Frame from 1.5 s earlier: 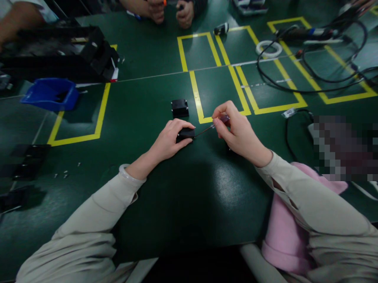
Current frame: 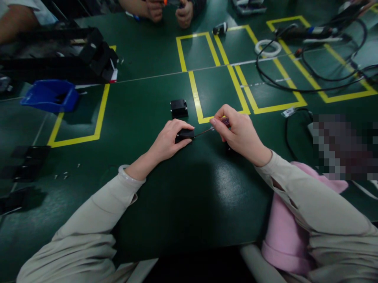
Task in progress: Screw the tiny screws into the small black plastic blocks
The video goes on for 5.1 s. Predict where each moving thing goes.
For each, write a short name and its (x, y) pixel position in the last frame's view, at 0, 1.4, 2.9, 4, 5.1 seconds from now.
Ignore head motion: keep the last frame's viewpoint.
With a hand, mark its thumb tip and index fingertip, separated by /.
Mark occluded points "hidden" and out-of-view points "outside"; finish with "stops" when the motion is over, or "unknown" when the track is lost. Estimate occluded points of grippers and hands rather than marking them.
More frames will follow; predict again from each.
right hand: (210, 121)/(218, 125) (212, 122)/(217, 125) (212, 127)/(208, 121) (212, 123)/(213, 124) (214, 123)/(213, 120)

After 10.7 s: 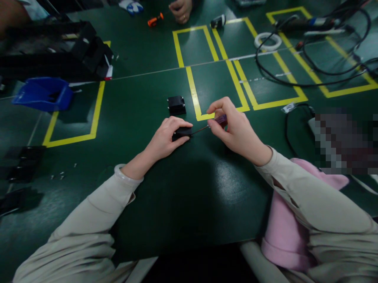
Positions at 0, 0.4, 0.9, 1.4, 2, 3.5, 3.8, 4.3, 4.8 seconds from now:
right hand: (210, 122)/(208, 116) (210, 121)/(209, 118) (209, 121)/(210, 120) (209, 121)/(210, 122) (208, 121)/(209, 122) (208, 121)/(212, 124) (211, 121)/(210, 119) (210, 124)/(206, 119) (207, 124)/(207, 123)

